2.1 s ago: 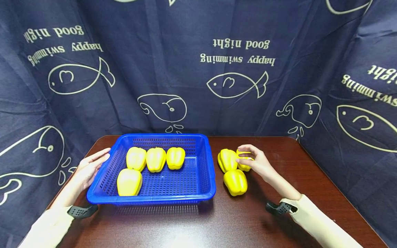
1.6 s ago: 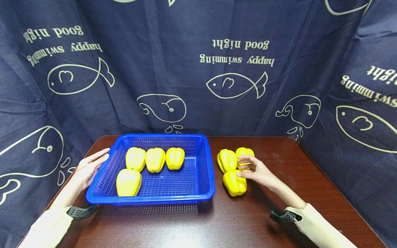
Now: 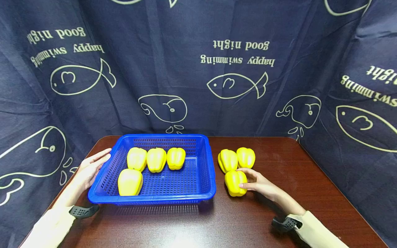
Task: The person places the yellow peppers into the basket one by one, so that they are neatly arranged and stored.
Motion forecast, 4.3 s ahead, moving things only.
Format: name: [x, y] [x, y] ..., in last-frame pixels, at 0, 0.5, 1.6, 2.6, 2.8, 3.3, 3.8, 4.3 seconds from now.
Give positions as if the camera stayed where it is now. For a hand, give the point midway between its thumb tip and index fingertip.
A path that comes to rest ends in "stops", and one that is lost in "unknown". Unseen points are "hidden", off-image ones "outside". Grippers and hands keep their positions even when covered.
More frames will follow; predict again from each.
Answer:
yellow bell pepper: [236, 183] [237, 184] [237, 181] [231, 168] [225, 166] [206, 167] [190, 169] [177, 168]
right hand: [239, 180] [240, 182] [240, 179] [234, 165] [229, 163] [208, 162] [192, 163] [179, 162]

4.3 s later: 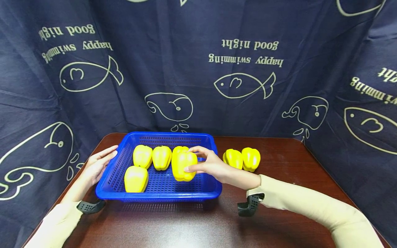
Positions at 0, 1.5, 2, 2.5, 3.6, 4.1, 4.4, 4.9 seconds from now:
yellow bell pepper: [184, 166] [163, 174] [161, 175] [159, 179] stops
right hand: [186, 161] [163, 170] [160, 173] [159, 176] [162, 172] [170, 160] [178, 154] [193, 142]

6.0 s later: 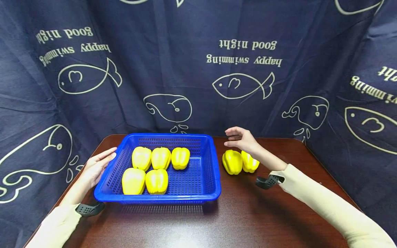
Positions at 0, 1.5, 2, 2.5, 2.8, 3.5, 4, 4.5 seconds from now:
right hand: [226, 139] [257, 152] [257, 154] [255, 157] [255, 158] [256, 159] [258, 161] [258, 162]

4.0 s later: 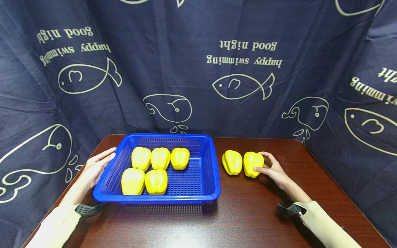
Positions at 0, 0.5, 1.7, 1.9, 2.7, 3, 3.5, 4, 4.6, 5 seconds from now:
yellow bell pepper: [253, 164] [253, 165] [235, 157] [227, 158] [199, 166] [192, 167] [185, 168] [181, 171] [179, 178] [178, 180]
right hand: [258, 162] [258, 163] [238, 154] [231, 155] [202, 161] [195, 162] [187, 162] [183, 166] [180, 174] [180, 176]

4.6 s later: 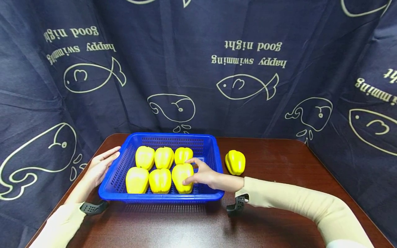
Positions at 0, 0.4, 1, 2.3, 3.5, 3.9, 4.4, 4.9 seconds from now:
right hand: [184, 174] [184, 176] [186, 176] [188, 170] [200, 159] [215, 154] [230, 148] [239, 149]

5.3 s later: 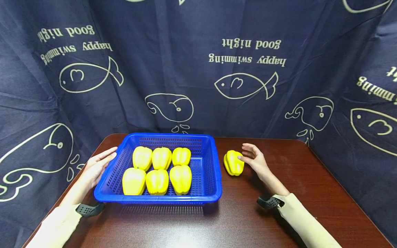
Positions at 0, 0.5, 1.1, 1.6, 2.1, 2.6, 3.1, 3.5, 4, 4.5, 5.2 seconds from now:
yellow bell pepper: [233, 163] [233, 163] [233, 163] [233, 163] [234, 164] [234, 165] [234, 166] [235, 163] [234, 156] [225, 149] [198, 150]
right hand: [242, 152] [241, 156] [238, 157] [237, 159] [237, 160] [238, 160] [238, 161] [239, 158] [239, 150] [232, 141] [205, 141]

